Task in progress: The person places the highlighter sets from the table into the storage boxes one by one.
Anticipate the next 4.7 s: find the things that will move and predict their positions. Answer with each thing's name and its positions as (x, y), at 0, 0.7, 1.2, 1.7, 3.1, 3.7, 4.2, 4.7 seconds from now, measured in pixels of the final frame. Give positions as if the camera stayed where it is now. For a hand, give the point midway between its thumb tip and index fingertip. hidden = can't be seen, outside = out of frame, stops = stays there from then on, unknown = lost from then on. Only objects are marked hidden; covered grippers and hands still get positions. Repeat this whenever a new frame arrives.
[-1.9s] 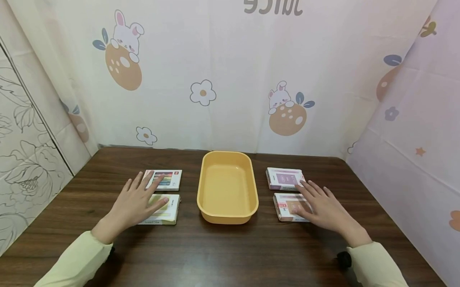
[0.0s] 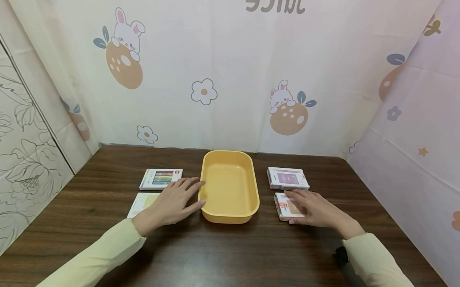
orange highlighter box: (297, 206) (297, 206) (297, 204) (294, 197) (268, 170) (252, 164) (240, 162) (232, 162)
right hand: (294, 207) (294, 207) (295, 206) (292, 198) (265, 171) (249, 165) (236, 163) (227, 164)

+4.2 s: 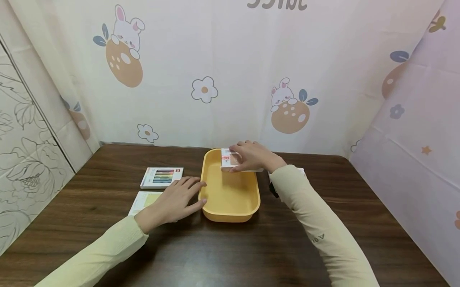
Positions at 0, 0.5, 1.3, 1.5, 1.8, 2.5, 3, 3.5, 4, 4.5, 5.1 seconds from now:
orange highlighter box: (241, 160) (232, 161) (231, 167) (231, 168) (230, 168) (230, 170) stops
right hand: (237, 162) (228, 163) (227, 169) (226, 169) (225, 170) (225, 173) (225, 177) (224, 175) (225, 174) (232, 170) (246, 167)

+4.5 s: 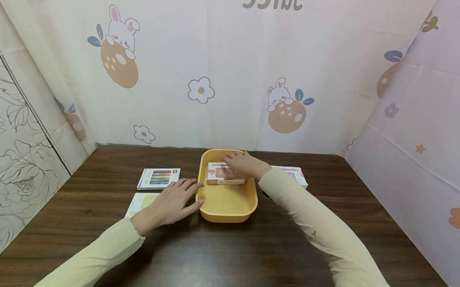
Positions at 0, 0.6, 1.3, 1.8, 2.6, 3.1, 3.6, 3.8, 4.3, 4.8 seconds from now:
purple highlighter box: (292, 175) (292, 175) (292, 175) (292, 175) (284, 176) (284, 176) (285, 177) (284, 177) (284, 172) (281, 167)
right hand: (229, 171) (243, 167) (266, 166) (280, 172) (284, 177) (285, 177) (285, 178) (284, 177) (284, 172) (281, 168)

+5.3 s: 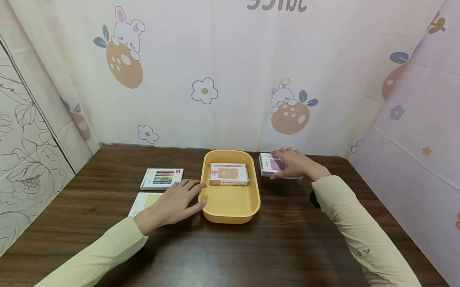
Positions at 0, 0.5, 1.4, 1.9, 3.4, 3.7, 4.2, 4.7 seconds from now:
purple highlighter box: (280, 165) (271, 164) (248, 165) (238, 165) (230, 167) stops
right hand: (279, 166) (269, 166) (246, 167) (235, 167) (227, 171) stops

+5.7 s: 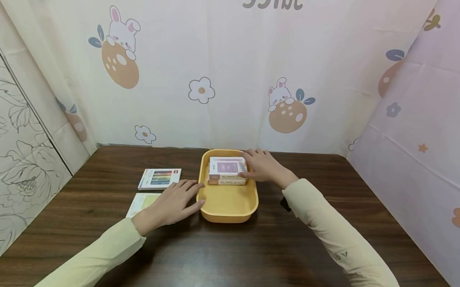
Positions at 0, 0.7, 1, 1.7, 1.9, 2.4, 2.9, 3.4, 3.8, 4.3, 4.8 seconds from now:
yellow highlighter box: (144, 204) (144, 204) (144, 204) (144, 204) (144, 204) (144, 204) (144, 204) (144, 204) (156, 206) (156, 207) (158, 203)
right hand: (246, 164) (254, 176) (255, 180) stops

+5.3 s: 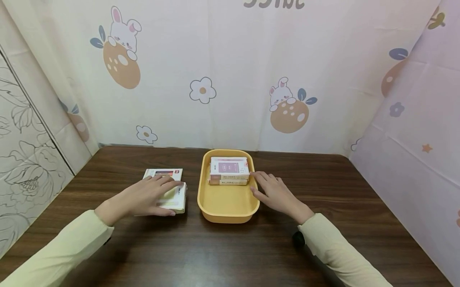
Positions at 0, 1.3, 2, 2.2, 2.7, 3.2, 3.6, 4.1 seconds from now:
yellow highlighter box: (161, 198) (194, 186) (219, 182) (222, 182) (224, 186) (225, 191) (225, 193) (226, 197)
left hand: (185, 199) (220, 186) (244, 183) (247, 183) (250, 188) (251, 192) (250, 195) (252, 197)

